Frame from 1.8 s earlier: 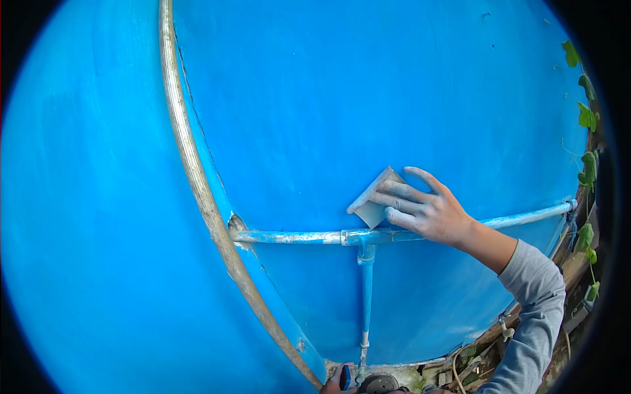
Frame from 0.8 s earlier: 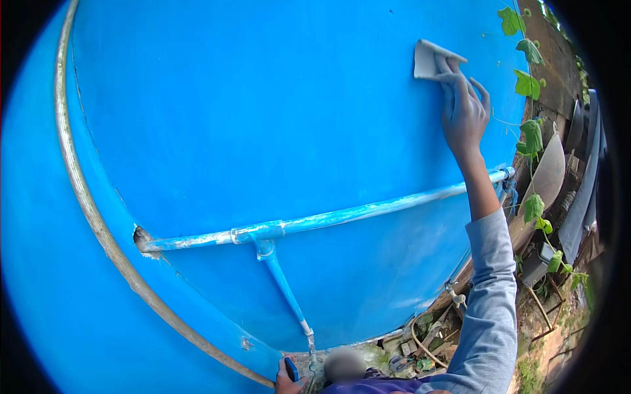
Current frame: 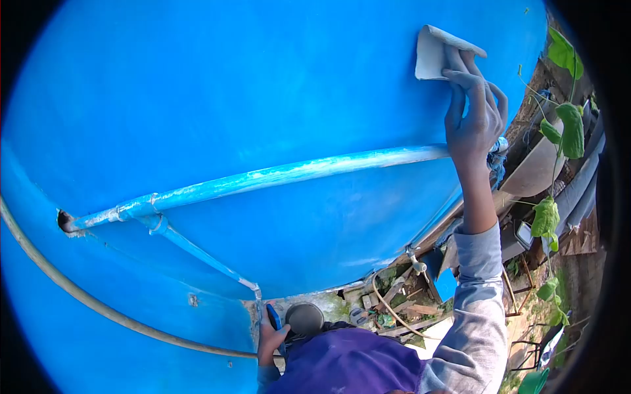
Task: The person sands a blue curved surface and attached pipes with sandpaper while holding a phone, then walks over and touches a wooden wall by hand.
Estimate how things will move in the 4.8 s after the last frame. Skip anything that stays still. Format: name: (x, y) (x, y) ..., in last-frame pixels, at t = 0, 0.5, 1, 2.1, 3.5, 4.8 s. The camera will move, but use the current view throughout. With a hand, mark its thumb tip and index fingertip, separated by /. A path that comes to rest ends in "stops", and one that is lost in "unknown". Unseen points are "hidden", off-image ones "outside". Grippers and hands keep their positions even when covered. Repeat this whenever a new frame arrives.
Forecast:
folded gray sandpaper: (444, 53) (385, 221) (322, 217) (242, 187) (231, 212) (207, 203)
blue smartphone: (274, 320) (280, 320) (277, 333) (243, 393) outside outside
left hand: (289, 324)/(273, 301) (294, 327)/(276, 306) (288, 340)/(267, 324) (244, 385)/(241, 378) outside/(150, 385) outside/(152, 390)
right hand: (458, 72)/(453, 66) (389, 234)/(388, 229) (335, 220)/(328, 224) (253, 204)/(251, 206) (240, 223)/(228, 226) (212, 222)/(198, 218)

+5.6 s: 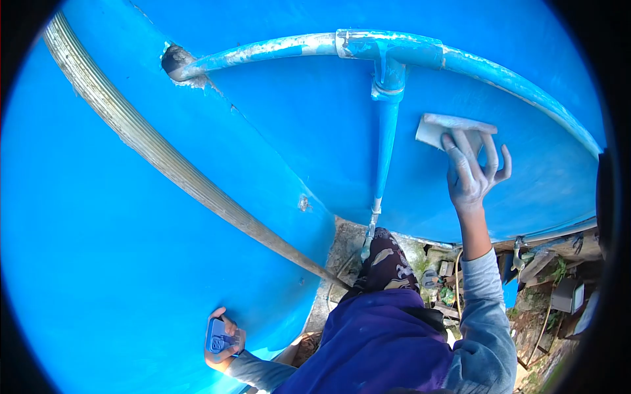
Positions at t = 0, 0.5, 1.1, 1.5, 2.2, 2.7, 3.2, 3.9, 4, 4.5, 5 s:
folded gray sandpaper: (451, 131) (469, 107) (424, 160) (432, 162) (463, 150) (473, 154) (483, 146) (427, 142) (458, 95) (479, 82) (489, 113)
right hand: (449, 146)/(441, 142) (465, 132)/(456, 127) (428, 169)/(422, 171) (436, 174)/(428, 173) (459, 167)/(454, 165) (464, 170)/(459, 168) (468, 165)/(465, 164) (439, 147)/(434, 146) (457, 120)/(453, 120) (468, 118)/(468, 120) (476, 138)/(475, 140)

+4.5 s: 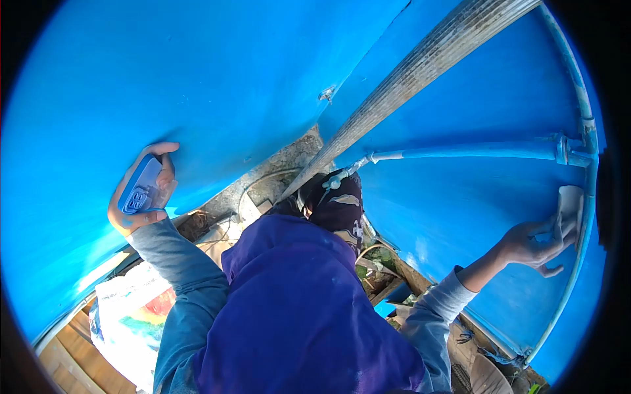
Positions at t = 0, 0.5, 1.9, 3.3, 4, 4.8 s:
folded gray sandpaper: (570, 210) (545, 219) (433, 176) (453, 178) (561, 234) (475, 205)
right hand: (545, 210)/(543, 210) (524, 217)/(523, 217) (438, 196)/(436, 191) (461, 197)/(458, 192) (536, 226)/(540, 230) (465, 208)/(480, 205)

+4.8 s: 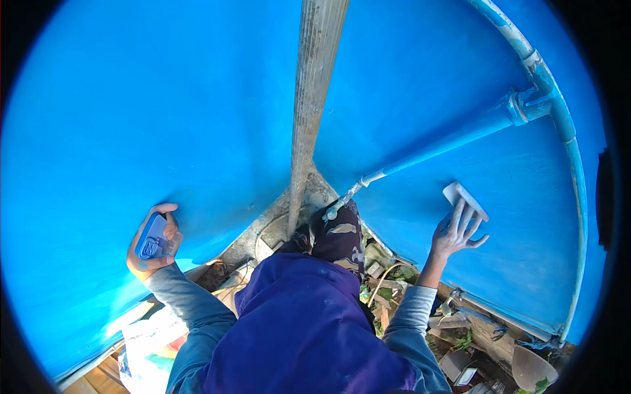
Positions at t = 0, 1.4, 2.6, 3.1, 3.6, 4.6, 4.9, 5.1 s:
folded gray sandpaper: (463, 200) (500, 222) (463, 208) (414, 206) (428, 222) (470, 218) (430, 215) (483, 232)
blue smartphone: (157, 237) (163, 240) (171, 242) stops
right hand: (455, 206)/(468, 199) (462, 208)/(494, 218) (450, 211)/(454, 206) (426, 219)/(421, 215) (435, 236)/(433, 233) (459, 226)/(458, 223) (435, 229)/(432, 226) (473, 235)/(471, 233)

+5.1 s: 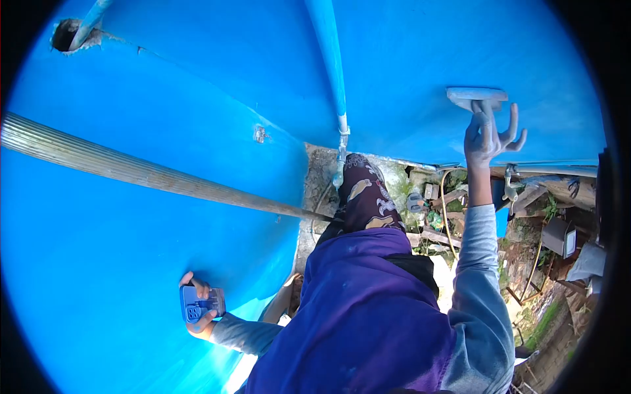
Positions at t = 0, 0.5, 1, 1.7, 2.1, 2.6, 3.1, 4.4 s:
folded gray sandpaper: (475, 98) (501, 135) (497, 134) (510, 149) (528, 155) (546, 148) (560, 140) (542, 160)
blue smartphone: (202, 303) (204, 305) (187, 292) (193, 295) (213, 279) (255, 246) (384, 199) (364, 94)
left hand: (213, 314)/(188, 271) (217, 305)/(193, 255) (212, 284)/(194, 226) (216, 284)/(206, 217) (227, 276)/(224, 199) (275, 257)/(287, 162) (393, 237)/(391, 100) (371, 82)/(309, 15)
right hand: (467, 109)/(463, 108) (516, 138)/(506, 140) (501, 122)/(497, 124) (517, 143)/(510, 138) (533, 148)/(524, 145) (551, 146)/(544, 142) (567, 147)/(558, 147) (558, 161)/(551, 160)

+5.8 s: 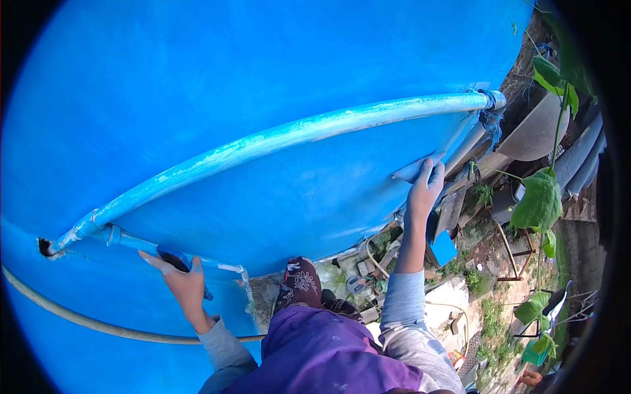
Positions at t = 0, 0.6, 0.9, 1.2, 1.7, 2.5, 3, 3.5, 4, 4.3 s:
folded gray sandpaper: (415, 169) (397, 171) (397, 189) (377, 181) (344, 164) (322, 180) (336, 186) (341, 206) (353, 234) (310, 226)
right hand: (427, 163)/(422, 166) (403, 165)/(402, 167) (404, 181)/(401, 180) (379, 178)/(380, 174) (352, 160)/(352, 156) (328, 172)/(330, 165) (345, 177)/(345, 174) (347, 194)/(347, 193) (356, 225)/(356, 224) (316, 221)/(318, 222)

